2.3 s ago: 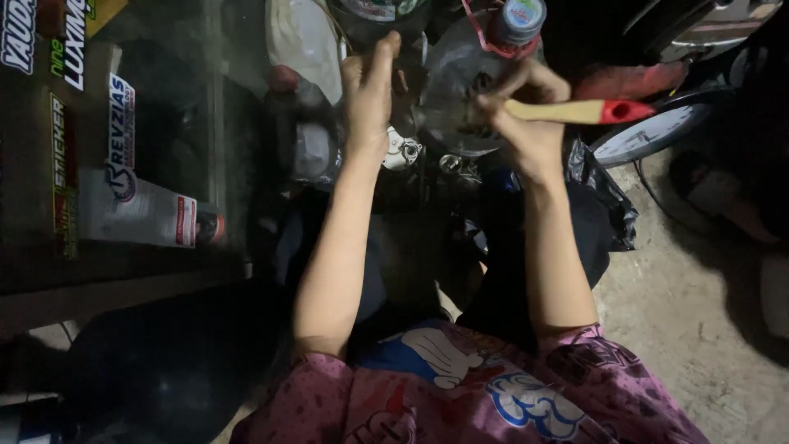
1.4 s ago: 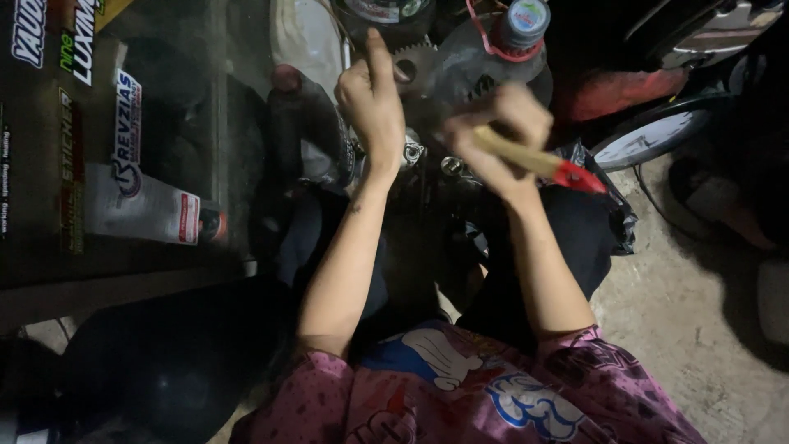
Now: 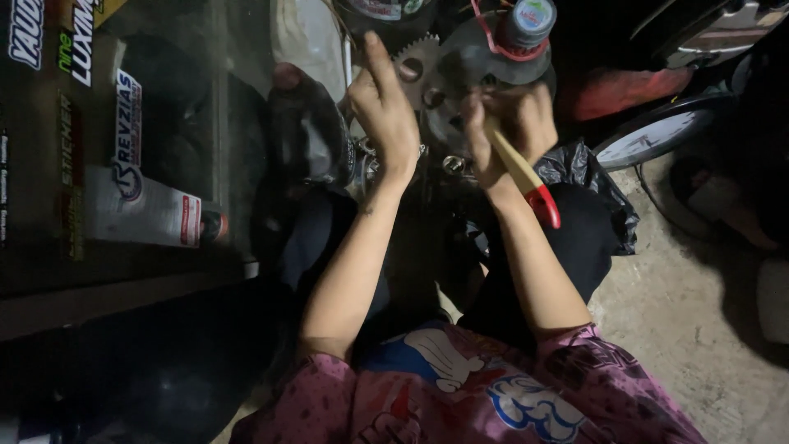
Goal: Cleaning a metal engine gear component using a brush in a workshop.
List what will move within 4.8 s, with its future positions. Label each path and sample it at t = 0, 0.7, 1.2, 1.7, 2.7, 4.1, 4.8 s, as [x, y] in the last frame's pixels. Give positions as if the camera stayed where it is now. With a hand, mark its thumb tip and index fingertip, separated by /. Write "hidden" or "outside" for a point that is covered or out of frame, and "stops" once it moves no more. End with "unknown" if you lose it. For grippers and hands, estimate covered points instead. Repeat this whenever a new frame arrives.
wooden paintbrush with red-tipped handle: [505, 150] [467, 162] [517, 141] [522, 127] [482, 146] [489, 156] [493, 156]
metal sector gear with shaft: [417, 72] [396, 65] [427, 76] [431, 109] [403, 75] [405, 72] [443, 88]
left hand: [373, 47]/[415, 77] [347, 50]/[394, 75] [393, 37]/[416, 88] [430, 63]/[404, 106] [355, 34]/[386, 81] [355, 46]/[398, 85] [371, 56]/[370, 41]
right hand: [476, 97]/[482, 104] [435, 123]/[441, 134] [458, 116]/[477, 119] [460, 134]/[482, 128] [443, 111]/[455, 127] [462, 114]/[471, 122] [460, 121]/[465, 132]

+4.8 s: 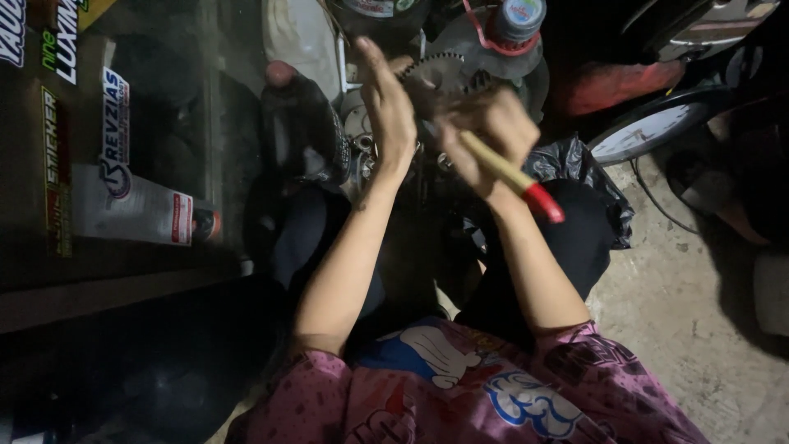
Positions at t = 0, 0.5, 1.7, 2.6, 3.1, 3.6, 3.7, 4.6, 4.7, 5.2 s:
wooden paintbrush with red-tipped handle: [483, 150] [558, 111] [482, 117] [528, 130] [526, 122] [525, 139] [499, 147] [525, 146] [517, 153] [476, 174]
metal sector gear with shaft: [434, 84] [423, 84] [430, 84] [430, 88] [435, 92] [437, 92] [430, 83] [450, 115] [449, 116] [434, 91]
left hand: [361, 53]/[360, 38] [383, 42]/[371, 47] [404, 44]/[437, 46] [375, 49]/[380, 28] [386, 51]/[395, 23] [387, 61]/[375, 30] [365, 60]/[358, 30] [409, 71]/[404, 38] [406, 70]/[401, 38] [365, 76]/[352, 50]
right hand: [450, 116]/[454, 127] [534, 58]/[540, 74] [442, 99]/[474, 113] [496, 97]/[483, 111] [468, 102]/[489, 118] [485, 101]/[482, 107] [469, 105]/[468, 115] [511, 103]/[503, 100] [501, 111]/[494, 107] [460, 116]/[453, 126]

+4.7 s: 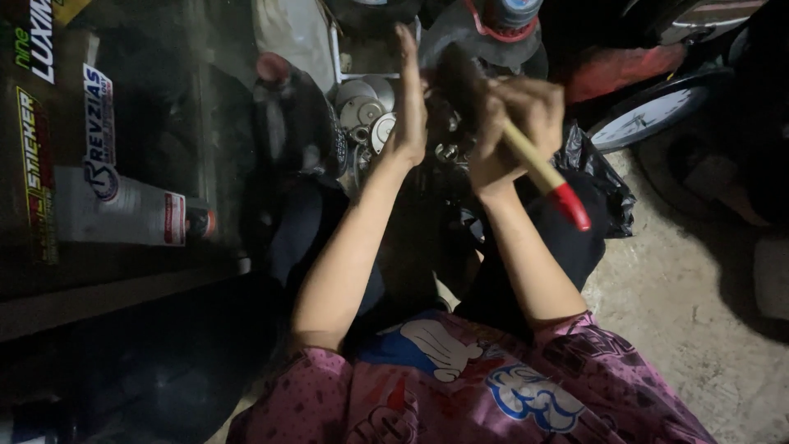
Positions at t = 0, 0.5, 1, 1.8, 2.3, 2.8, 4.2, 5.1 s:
wooden paintbrush with red-tipped handle: [518, 142] [475, 164] [476, 145] [461, 164] [511, 153] [489, 147] [471, 175] [483, 165]
metal sector gear with shaft: [446, 105] [430, 79] [422, 62] [405, 51] [408, 54] stops
left hand: [402, 57]/[396, 24] [359, 64]/[346, 38] [345, 22]/[410, 34] outside/[358, 2] [304, 9]/[352, 35] [327, 28]/[329, 33] [335, 41]/[330, 22] [342, 52]/[313, 29]
right hand: [501, 98]/[493, 94] [458, 104]/[451, 116] [439, 100]/[444, 86] [435, 129]/[437, 136] [509, 100]/[506, 125] [482, 106]/[479, 127] [450, 143]/[456, 140] [471, 104]/[483, 131]

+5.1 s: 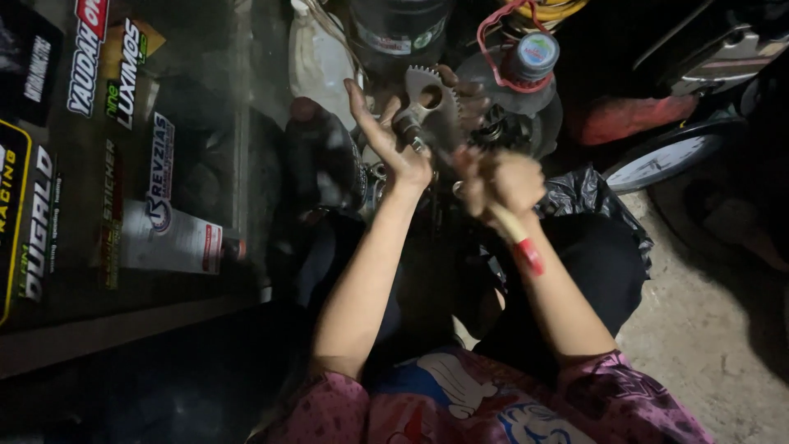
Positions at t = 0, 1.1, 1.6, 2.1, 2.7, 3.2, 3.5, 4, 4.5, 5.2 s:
wooden paintbrush with red-tipped handle: [493, 207] [481, 210] [510, 191] [516, 192] [485, 213] [494, 212] [497, 209] [495, 216] [508, 201] [462, 222]
metal sector gear with shaft: [428, 109] [439, 114] [443, 126] [443, 127] [450, 128] [448, 126] [451, 125] [451, 131] [450, 125] [419, 111]
left hand: [364, 103]/[339, 82] [389, 105]/[369, 79] [414, 108]/[377, 77] [377, 81]/[445, 81] [400, 88]/[420, 72] [430, 103]/[430, 113] [429, 102]/[433, 113] [431, 98]/[443, 107] [425, 93]/[448, 86] [357, 87]/[366, 67]
right hand: [482, 151]/[493, 175] [460, 168]/[476, 163] [487, 151]/[490, 149] [499, 154]/[505, 167] [469, 171]/[487, 185] [472, 172]/[480, 188] [481, 157]/[494, 177] [482, 156]/[489, 171] [502, 140]/[515, 172] [449, 186]/[451, 197]

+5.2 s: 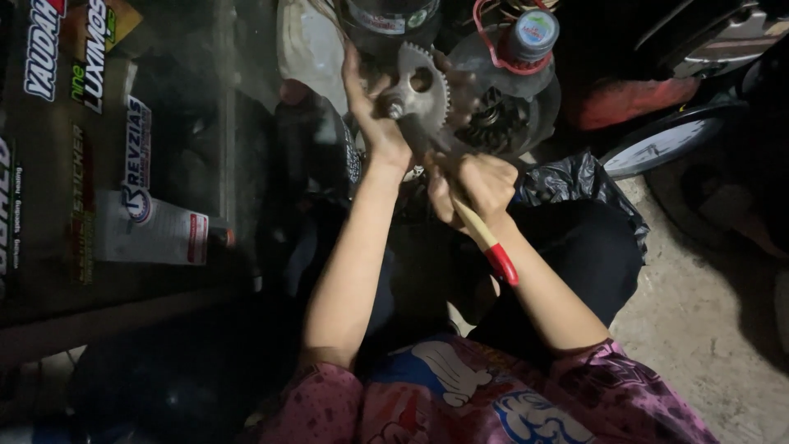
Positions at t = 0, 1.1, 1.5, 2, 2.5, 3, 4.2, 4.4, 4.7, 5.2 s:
wooden paintbrush with red-tipped handle: [461, 207] [467, 203] [465, 201] [483, 202] [500, 186] [508, 184] [502, 186] [523, 181] [503, 184] [531, 157]
metal sector gear with shaft: [417, 91] [421, 95] [424, 95] [428, 98] [423, 90] [419, 87] [428, 96] [426, 95] [433, 92] [448, 109]
left hand: [352, 64]/[362, 43] [358, 87]/[351, 60] [372, 86]/[361, 57] [370, 92]/[362, 63] [364, 83]/[359, 53] [357, 71]/[366, 44] [382, 91]/[370, 61] [373, 84]/[363, 55] [377, 75]/[372, 49] [408, 63]/[412, 45]
right hand: [448, 169]/[450, 181] [459, 163]/[464, 177] [459, 161]/[464, 173] [498, 119]/[508, 153] [490, 147]/[492, 163] [503, 134]/[501, 166] [487, 147]/[487, 151] [520, 127]/[515, 140] [488, 159]/[492, 159] [506, 115]/[514, 136]

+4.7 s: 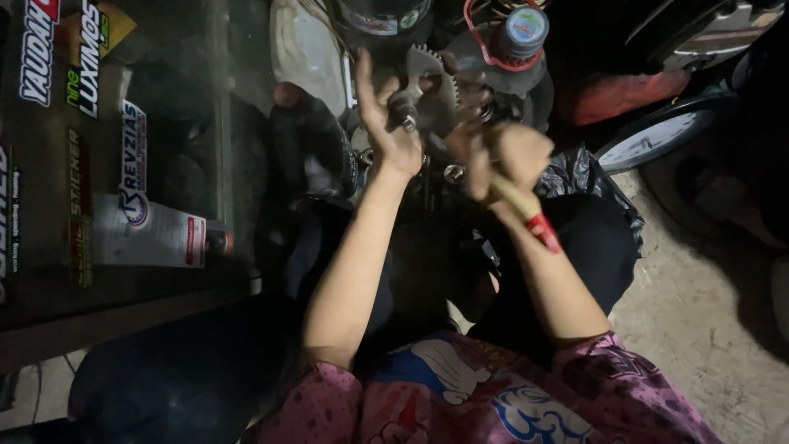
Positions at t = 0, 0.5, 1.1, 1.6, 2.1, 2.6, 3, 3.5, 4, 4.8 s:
wooden paintbrush with red-tipped handle: [497, 183] [523, 155] [527, 159] [533, 156] [547, 136] [544, 148] [497, 175] [506, 169] [483, 185] [496, 182]
metal sector gear with shaft: [425, 94] [441, 110] [444, 120] [452, 124] [451, 124] [449, 121] [431, 99] [420, 95] [413, 96] [405, 94]
left hand: [370, 79]/[364, 53] [399, 66]/[403, 48] [422, 64]/[452, 89] [440, 84]/[458, 95] [417, 78]/[422, 73] [407, 72]/[402, 46] [363, 76]/[360, 58] [350, 84]/[336, 57] [350, 82]/[357, 74] [345, 78]/[365, 67]
right hand: [481, 158]/[485, 158] [498, 113]/[506, 134] [500, 121]/[500, 137] [508, 119]/[516, 138] [529, 96]/[529, 117] [514, 111]/[533, 140] [473, 139]/[487, 160] [495, 130]/[495, 145] [474, 141]/[478, 164] [484, 135]/[480, 144]

